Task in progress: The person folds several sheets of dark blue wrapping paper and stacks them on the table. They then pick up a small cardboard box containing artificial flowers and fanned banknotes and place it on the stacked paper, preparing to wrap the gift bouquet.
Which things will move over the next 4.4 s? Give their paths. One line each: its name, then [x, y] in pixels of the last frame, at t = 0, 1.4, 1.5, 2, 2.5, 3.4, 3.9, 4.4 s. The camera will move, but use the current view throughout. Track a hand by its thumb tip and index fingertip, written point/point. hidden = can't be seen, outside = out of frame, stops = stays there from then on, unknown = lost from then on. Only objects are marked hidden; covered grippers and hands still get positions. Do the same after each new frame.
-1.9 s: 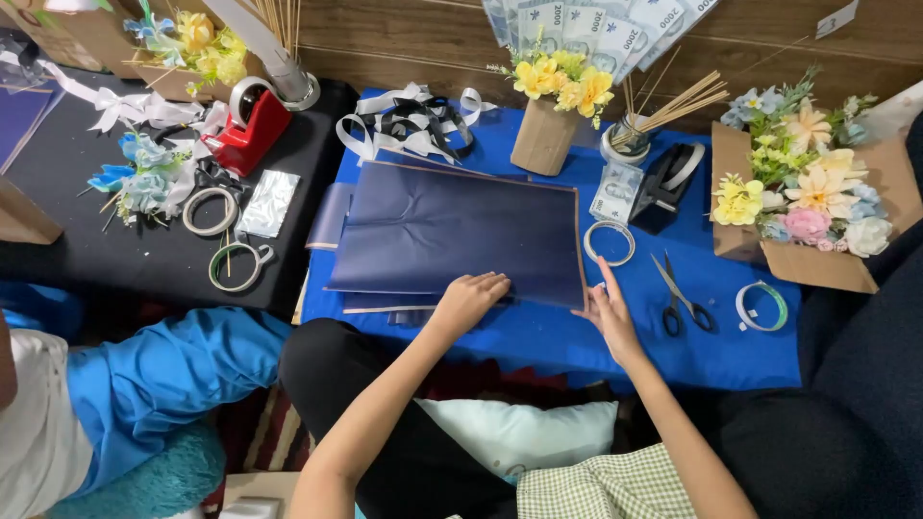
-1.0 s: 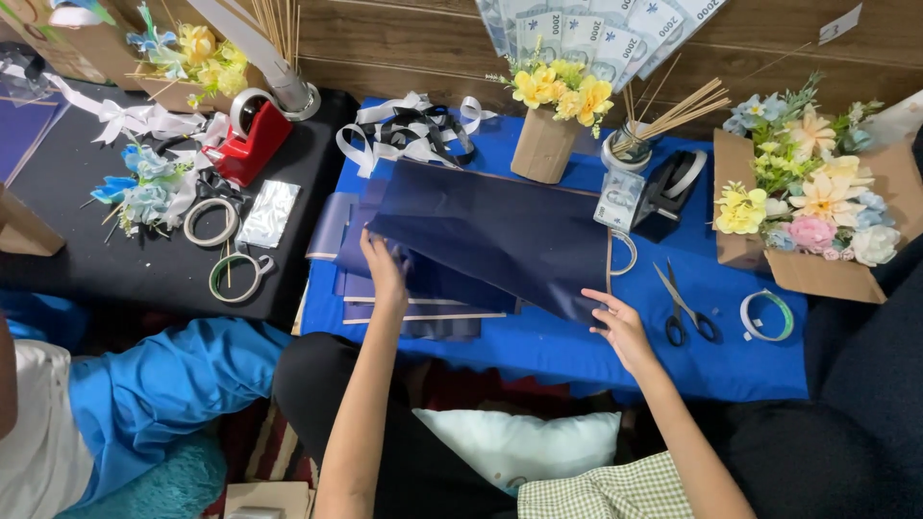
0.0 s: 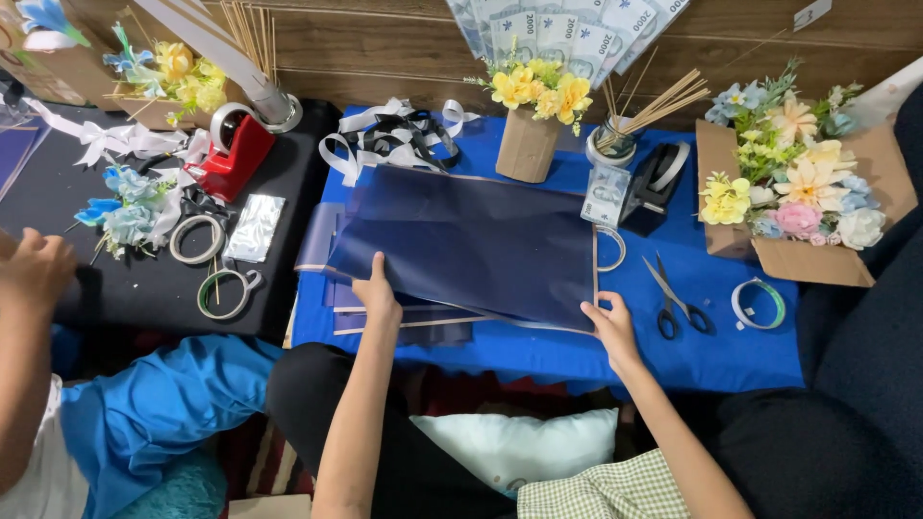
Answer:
dark blue wrapping paper sheet: [469, 248] [471, 260] [474, 256] [466, 244] [480, 238] [494, 231] [459, 248] [452, 250]
left hand: [380, 254]/[364, 263] [390, 267]/[377, 251] [396, 263]/[390, 243] [380, 251]/[388, 234] [385, 236]/[397, 227] [383, 220]/[386, 213] [353, 214]/[365, 199] [348, 222]/[364, 206]
right hand: [585, 302]/[596, 295] [580, 306]/[580, 299] [581, 306]/[581, 299] [587, 305]/[586, 294] [579, 303]/[570, 283] [605, 289]/[602, 266] [581, 291]/[598, 266] [568, 289]/[575, 265]

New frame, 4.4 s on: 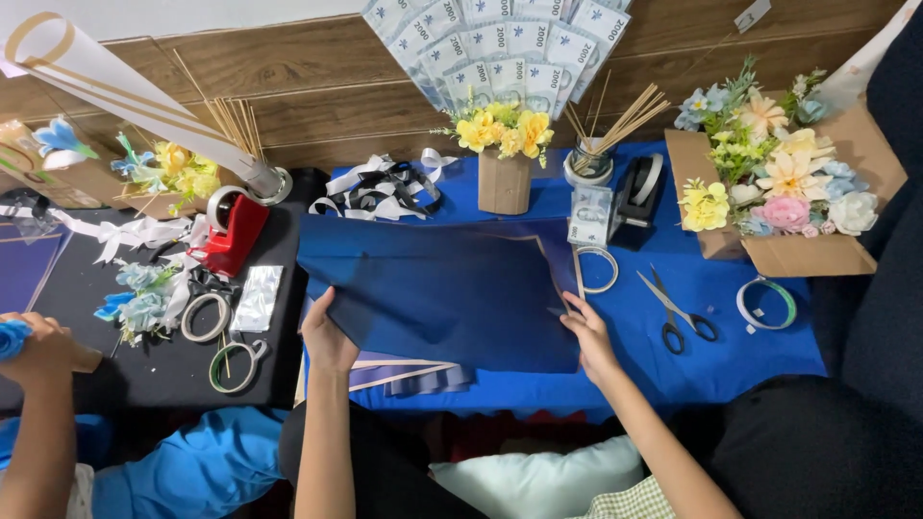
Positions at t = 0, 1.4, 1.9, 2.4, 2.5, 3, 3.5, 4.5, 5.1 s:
dark blue wrapping paper sheet: [437, 296] [452, 319] [434, 290] [429, 299] [427, 305] [422, 317] [376, 320] [427, 304] [513, 326]
left hand: [330, 286]/[344, 268] [38, 308]/[27, 310] [116, 305]/[114, 300] [334, 277]/[354, 280] [331, 271]/[348, 277] [321, 292]/[311, 286] [292, 341]/[272, 336] [325, 416]/[376, 415] [450, 313]/[447, 313]
right hand: [562, 316]/[566, 291] [568, 310]/[569, 279] [538, 333]/[539, 307] [538, 340]/[536, 314] [540, 339]/[538, 314] [550, 329]/[554, 313] [545, 327]/[546, 310] [505, 325]/[505, 306] [594, 322]/[590, 301]

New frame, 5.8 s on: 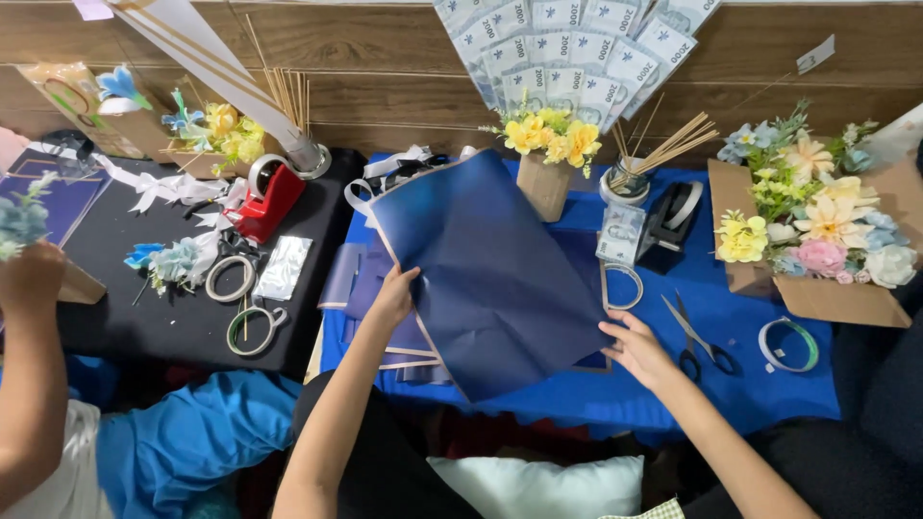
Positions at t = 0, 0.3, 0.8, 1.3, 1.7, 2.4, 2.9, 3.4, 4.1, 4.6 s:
dark blue wrapping paper sheet: [487, 277] [493, 296] [475, 287] [472, 290] [463, 287] stops
left hand: [421, 266]/[413, 250] [420, 274]/[412, 259] [416, 271]/[378, 255] [446, 348]/[427, 311] [421, 356]/[424, 333] [422, 344]/[433, 338] [451, 334]/[454, 328] [471, 329]/[468, 325] [490, 338]/[480, 311] [498, 336]/[479, 299]
right hand: [598, 323]/[604, 311] [596, 333]/[606, 312] [582, 337]/[574, 324] [579, 347]/[571, 335] [568, 349]/[558, 345] [568, 355]/[551, 331] [557, 368]/[545, 349] [551, 377]/[537, 358] stops

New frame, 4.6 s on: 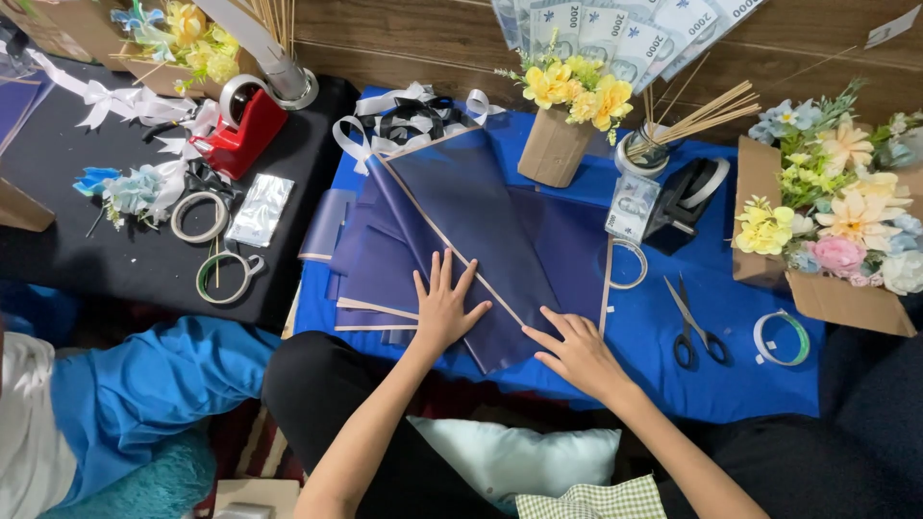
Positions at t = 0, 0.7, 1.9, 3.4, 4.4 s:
left hand: [492, 304]/[476, 263] [493, 300]/[465, 258] [486, 292]/[454, 248] stops
right hand: [538, 354]/[525, 330] [538, 352]/[528, 329] [543, 348]/[529, 329] [658, 268]/[670, 244] [687, 210]/[705, 222]

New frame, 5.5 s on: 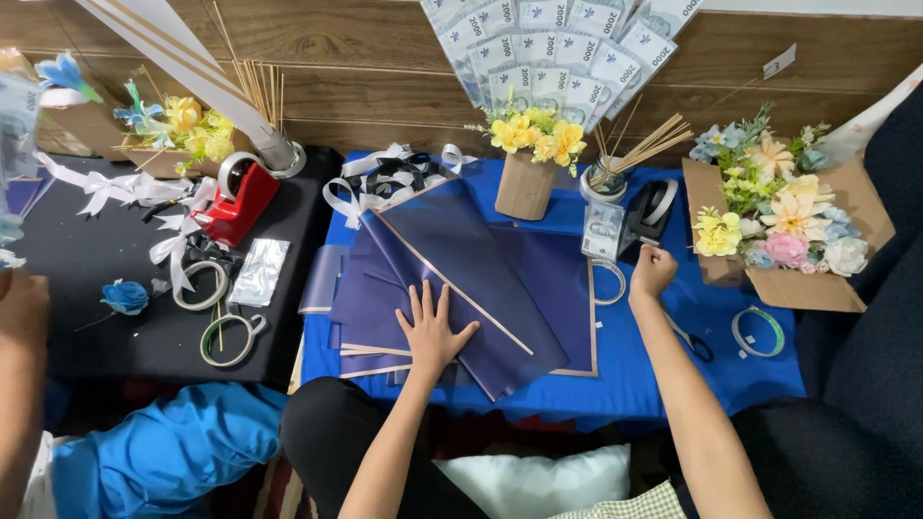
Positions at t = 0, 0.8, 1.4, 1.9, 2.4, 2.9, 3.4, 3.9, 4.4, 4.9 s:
left hand: [479, 323]/[447, 286] [480, 322]/[447, 284] [479, 324]/[447, 284] [480, 323]/[446, 284] [479, 324]/[446, 284] [479, 324]/[446, 285] [479, 326]/[446, 287] [482, 316]/[449, 285] [453, 315]/[403, 281] [414, 308]/[369, 284]
right hand: [642, 245]/[644, 246] [616, 281]/[612, 276] [504, 310]/[476, 274] [489, 305]/[457, 274] [488, 310]/[453, 274] [496, 320]/[477, 272] [486, 316]/[478, 270] [522, 325]/[511, 292] [586, 344]/[601, 345] [585, 340]/[594, 325]

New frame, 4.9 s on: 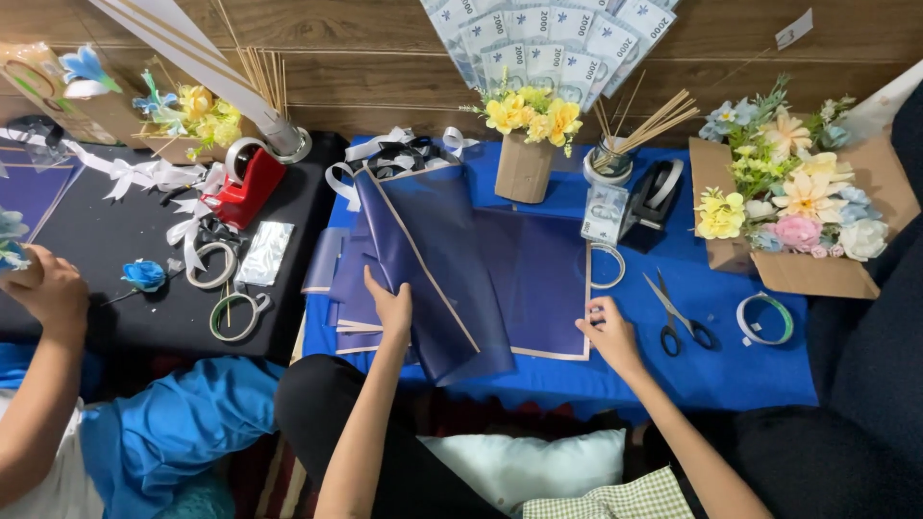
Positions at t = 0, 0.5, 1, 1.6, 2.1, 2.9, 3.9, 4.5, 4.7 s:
dark blue wrapping paper sheet: [430, 268] [427, 271] [417, 277] [424, 277] [411, 265] [379, 244] stops
dark blue wrapping paper sheet: [526, 283] [520, 283] [568, 239] [695, 192] [632, 276] [535, 293] [482, 288] [500, 283] [501, 284]
left hand: [407, 287]/[364, 264] [403, 294]/[364, 268] [391, 300]/[360, 272] [427, 284]/[401, 255] [485, 308]/[487, 281] [448, 342]/[469, 316] [431, 343]/[433, 329] [443, 320]/[436, 298] [443, 321]/[436, 295]
right hand: [578, 321]/[588, 307] [585, 319]/[562, 311] [729, 263]/[706, 250] [903, 200]/[876, 184] [798, 178]/[765, 177] [631, 186]/[607, 194] [555, 276]/[546, 262] [585, 338]/[593, 306] [588, 335]/[590, 303]

